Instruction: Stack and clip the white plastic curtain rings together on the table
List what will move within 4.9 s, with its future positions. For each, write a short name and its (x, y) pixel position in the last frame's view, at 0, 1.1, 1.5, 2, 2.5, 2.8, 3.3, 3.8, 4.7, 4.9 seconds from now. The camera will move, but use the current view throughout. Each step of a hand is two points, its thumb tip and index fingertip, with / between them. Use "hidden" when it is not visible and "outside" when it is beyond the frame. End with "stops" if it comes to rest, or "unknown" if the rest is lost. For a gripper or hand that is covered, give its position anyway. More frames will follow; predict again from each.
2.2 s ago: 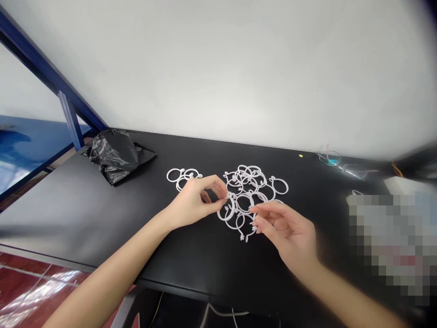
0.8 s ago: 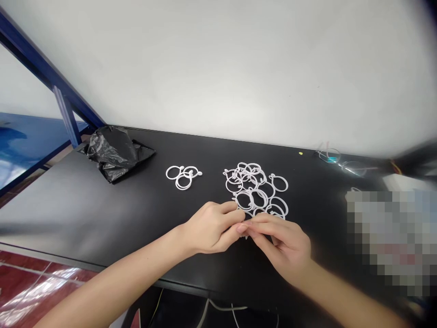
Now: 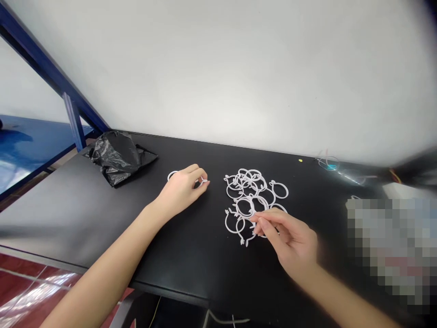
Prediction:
white plastic curtain ring: (199, 184) (178, 207) (178, 207) (177, 207) (177, 208) (171, 184) stops
white plastic curtain ring: hidden (234, 193) (234, 197) (251, 215) (251, 216) (252, 217) (251, 217) (245, 230) (217, 200) (187, 173)
left hand: (209, 183)/(206, 186) (227, 204)/(234, 202) (234, 206)/(233, 208) (225, 208)/(225, 202) (176, 198)/(170, 204) (167, 179)/(165, 183) (167, 171)/(164, 177) (259, 255)/(257, 221) (232, 210)/(217, 199) (203, 175)/(192, 169)
right hand: (261, 223)/(253, 220) (258, 224)/(251, 224) (258, 223)/(253, 215) (260, 219)/(258, 207) (259, 218)/(257, 208) (259, 219)/(258, 209) (258, 219)/(259, 207) (252, 236)/(258, 243) (261, 239)/(254, 218) (268, 228)/(261, 215)

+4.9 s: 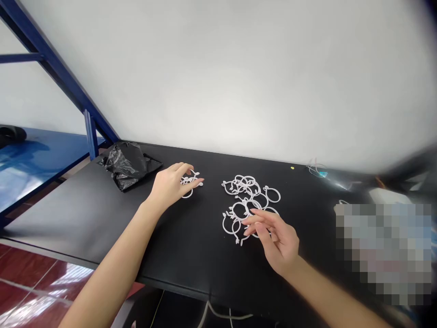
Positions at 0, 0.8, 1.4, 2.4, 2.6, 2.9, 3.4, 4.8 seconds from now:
white plastic curtain ring: hidden (232, 187) (232, 187) (246, 213) (244, 218) (244, 217) (245, 214) (195, 184)
left hand: (203, 180)/(194, 175) (195, 175)/(192, 180) (222, 194)/(230, 186) (245, 216)/(240, 208) (249, 222)/(246, 214) (254, 233)/(256, 204) (251, 229)/(254, 210) (198, 191)/(200, 179)
right hand: (258, 225)/(251, 213) (266, 217)/(256, 211) (267, 214)/(259, 208) (247, 225)/(249, 205) (246, 222)/(244, 213) (253, 220)/(255, 216) (258, 218)/(253, 220) (266, 210)/(255, 211)

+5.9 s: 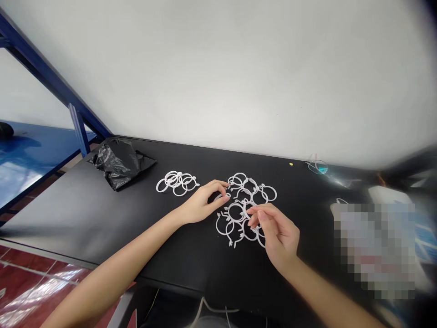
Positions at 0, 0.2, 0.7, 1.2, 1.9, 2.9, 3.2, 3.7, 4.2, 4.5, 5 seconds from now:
white plastic curtain ring: (230, 190) (221, 195) (232, 218) (233, 226) (211, 183) (195, 174) stops
white plastic curtain ring: hidden hidden hidden hidden hidden (238, 182) (238, 182) (235, 182) (243, 197) (244, 199) (242, 201)
left hand: (228, 198)/(225, 200) (228, 190)/(223, 198) (244, 223)/(235, 211) (234, 220)/(231, 227) (218, 189)/(218, 179) (224, 186)/(233, 179) (231, 190)/(236, 186) (235, 194)/(237, 187) (247, 214)/(248, 191) (250, 220)/(251, 193) (250, 226)/(250, 197)
right hand: (260, 213)/(249, 215) (258, 214)/(250, 213) (241, 220)/(238, 216) (240, 229)/(236, 232) (249, 219)/(245, 208) (253, 216)/(245, 213) (255, 215)/(247, 213) (255, 215)/(247, 214) (251, 210)/(247, 208) (248, 209)/(243, 207) (251, 202)/(250, 209)

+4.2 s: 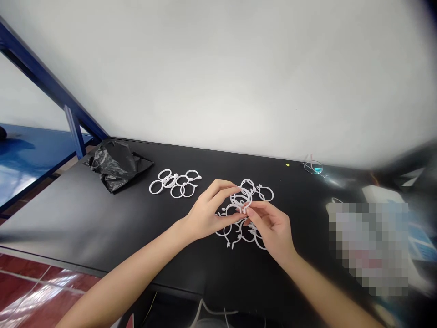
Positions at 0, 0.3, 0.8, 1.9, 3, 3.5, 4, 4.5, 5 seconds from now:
white plastic curtain ring: (240, 198) (241, 199) (239, 202) (210, 182) (191, 177) stops
left hand: (244, 214)/(245, 192) (247, 220)/(247, 193) (247, 226)/(247, 198) (219, 185)/(216, 178) (232, 200)/(236, 191) (234, 208)/(236, 203) (233, 199)/(240, 194) (239, 207)/(234, 198) (242, 209)/(235, 210)
right hand: (248, 210)/(244, 208) (245, 209)/(240, 208) (248, 203)/(248, 210) (258, 201)/(249, 202) (258, 203)/(250, 207) (264, 198)/(256, 203) (263, 198)/(256, 202) (251, 203)/(251, 198) (248, 206)/(248, 201)

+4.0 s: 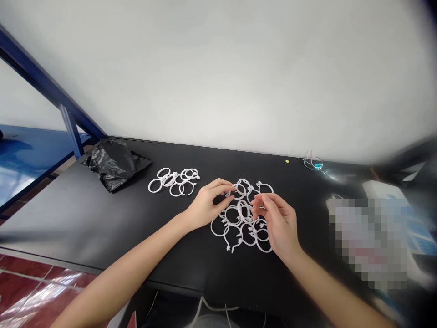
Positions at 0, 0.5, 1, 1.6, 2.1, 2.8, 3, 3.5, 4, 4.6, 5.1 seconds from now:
white plastic curtain ring: (238, 191) (242, 190) (240, 193) (236, 197) (236, 211) (236, 211) (227, 201) (190, 172) (184, 167) stops
white plastic curtain ring: (266, 190) (266, 190) (266, 190) (266, 190) (266, 190) (266, 190) (266, 190) (266, 190) (266, 190) (268, 192) (273, 184)
left hand: (232, 197)/(239, 191) (239, 204)/(234, 196) (241, 206)/(234, 207) (236, 196)/(229, 199) (235, 204)/(233, 217) (242, 213)/(238, 220) (234, 201)/(229, 202) (194, 173)/(192, 169) (208, 176)/(209, 179) (208, 179)/(210, 182) (227, 196)/(230, 191)
right hand: (263, 195)/(255, 199) (251, 200)/(250, 195) (247, 204)/(247, 199) (246, 209)/(242, 199) (237, 220)/(236, 219) (240, 215)/(240, 215) (249, 207)/(246, 204) (249, 206)/(247, 206) (257, 198)/(256, 197) (268, 189)/(264, 185) (272, 183)/(273, 179)

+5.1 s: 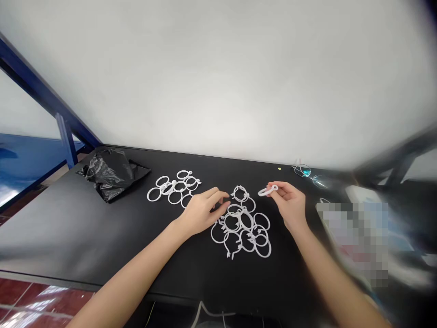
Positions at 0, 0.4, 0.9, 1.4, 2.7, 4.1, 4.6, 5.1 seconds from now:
white plastic curtain ring: (268, 190) (226, 200) (224, 213) (222, 217) (191, 181) stops
white plastic curtain ring: hidden hidden (237, 194) (237, 194) (241, 195) (242, 196) (245, 196) (244, 199)
left hand: (226, 203)/(228, 199) (229, 204)/(229, 195) (227, 209)/(232, 210) (221, 206)/(226, 220) (196, 178)/(194, 177) (229, 198)/(217, 200) (224, 201)/(224, 200) (231, 206)/(232, 195)
right hand: (267, 190)/(268, 186) (229, 208)/(227, 204) (232, 220)/(229, 214) (228, 217)/(229, 225) (246, 193)/(242, 192) (245, 194)/(247, 195) (248, 193)/(249, 194) (244, 197)/(245, 198)

